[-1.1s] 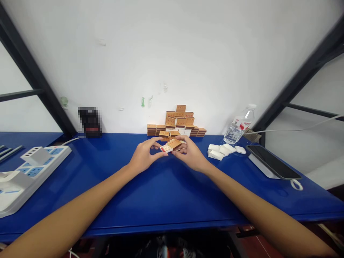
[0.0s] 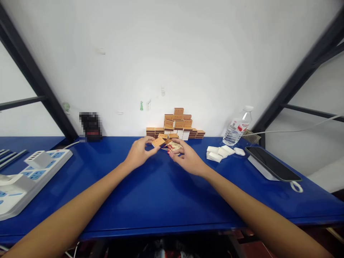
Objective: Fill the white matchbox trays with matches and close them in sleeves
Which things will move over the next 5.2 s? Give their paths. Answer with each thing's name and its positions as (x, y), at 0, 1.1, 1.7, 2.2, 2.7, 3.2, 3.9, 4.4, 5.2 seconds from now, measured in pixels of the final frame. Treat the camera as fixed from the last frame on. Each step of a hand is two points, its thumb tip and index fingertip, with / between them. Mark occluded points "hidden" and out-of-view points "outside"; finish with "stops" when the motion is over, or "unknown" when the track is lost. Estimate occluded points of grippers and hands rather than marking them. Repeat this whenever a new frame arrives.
orange matchbox sleeve: (158, 142) (152, 128) stops
white matchbox tray: (214, 156) (214, 156) (215, 154) (172, 165) (168, 165) (166, 164) stops
small bunch of red-tipped matches: hidden hidden hidden hidden (172, 152) (174, 156) (166, 164) stops
left hand: (158, 147)/(156, 140) (152, 130)/(151, 131) (153, 155)/(152, 155) (165, 171)/(163, 158) (167, 173)/(167, 166) (165, 171)/(166, 165) stops
right hand: (171, 154)/(170, 140) (217, 131)/(215, 132) (211, 146)/(212, 148) (170, 159)/(171, 161) (173, 155)/(173, 155) (174, 157)/(177, 158) (167, 164)/(169, 165) (173, 162)/(174, 165) (171, 163)/(172, 166)

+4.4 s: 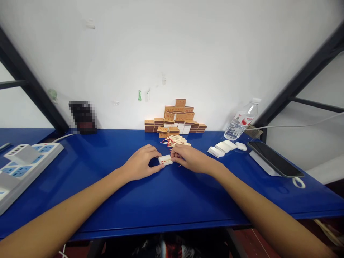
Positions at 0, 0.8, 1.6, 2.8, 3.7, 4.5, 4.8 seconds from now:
red-tipped match: hidden hidden hidden (183, 163) (178, 156) stops
right hand: (173, 158)/(174, 160) (171, 158)/(172, 161) (171, 160)/(171, 162) (179, 154)/(179, 155) (181, 150)/(183, 152) (178, 150)/(178, 152) (180, 154)/(182, 157)

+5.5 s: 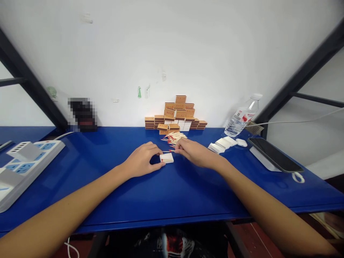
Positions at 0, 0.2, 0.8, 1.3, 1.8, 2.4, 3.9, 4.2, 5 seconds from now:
red-tipped match: (169, 151) (166, 156) (167, 160) hidden hidden hidden hidden hidden hidden
red-tipped match: hidden hidden (167, 147) (170, 148) (166, 156) hidden hidden hidden hidden
red-tipped match: hidden hidden hidden hidden (174, 146) (174, 150) (166, 157) (166, 158) hidden
right hand: (176, 151)/(177, 153) (170, 157)/(170, 158) (167, 147)/(169, 149) (168, 143)/(169, 143) (176, 146)/(177, 146) (177, 149)/(179, 150) (168, 155)/(167, 156) (181, 149)/(183, 148) (190, 143)/(196, 145)

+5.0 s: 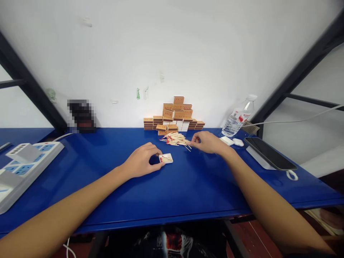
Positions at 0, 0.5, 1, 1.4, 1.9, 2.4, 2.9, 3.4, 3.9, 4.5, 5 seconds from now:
few red-tipped matches: (188, 143) (187, 143) (166, 158) (166, 159) (167, 159) hidden hidden hidden hidden hidden hidden
few red-tipped matches: hidden hidden hidden hidden (182, 144) (182, 145) (185, 145) (166, 157) stops
right hand: (188, 143)/(195, 145) (189, 144)/(193, 147) (168, 159)/(169, 159) (169, 160)/(170, 161) (184, 146)/(187, 143) (186, 145)/(188, 147) (189, 144)/(191, 147) (170, 157)/(172, 159) (175, 158)/(177, 158) (171, 158)/(173, 159) (171, 159)/(174, 161)

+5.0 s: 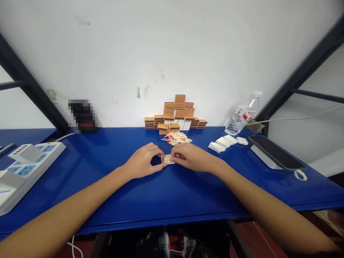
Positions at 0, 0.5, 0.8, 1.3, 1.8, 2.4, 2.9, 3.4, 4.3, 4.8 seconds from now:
few red-tipped matches: hidden hidden hidden hidden hidden hidden hidden (184, 142) (175, 144) (167, 157)
right hand: (172, 159)/(176, 161) (171, 158)/(168, 161) (170, 159)/(169, 161) (171, 159)/(170, 161) (171, 159)/(168, 161) (171, 158)/(168, 161) (171, 158)/(167, 161) (187, 142)/(191, 144) (177, 147)/(180, 150) (170, 158)/(171, 158)

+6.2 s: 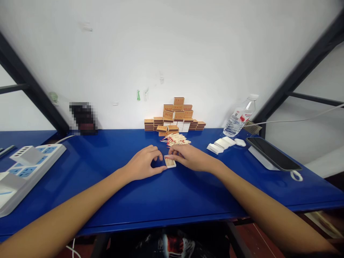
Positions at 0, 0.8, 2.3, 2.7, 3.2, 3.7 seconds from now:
few red-tipped matches: hidden (183, 146) (168, 160) (168, 160) (166, 161) (169, 161)
right hand: (169, 157)/(171, 158) (186, 148)/(189, 149) (172, 158)/(173, 160) (172, 159)/(172, 160) (169, 160)/(170, 163) (172, 150)/(173, 152)

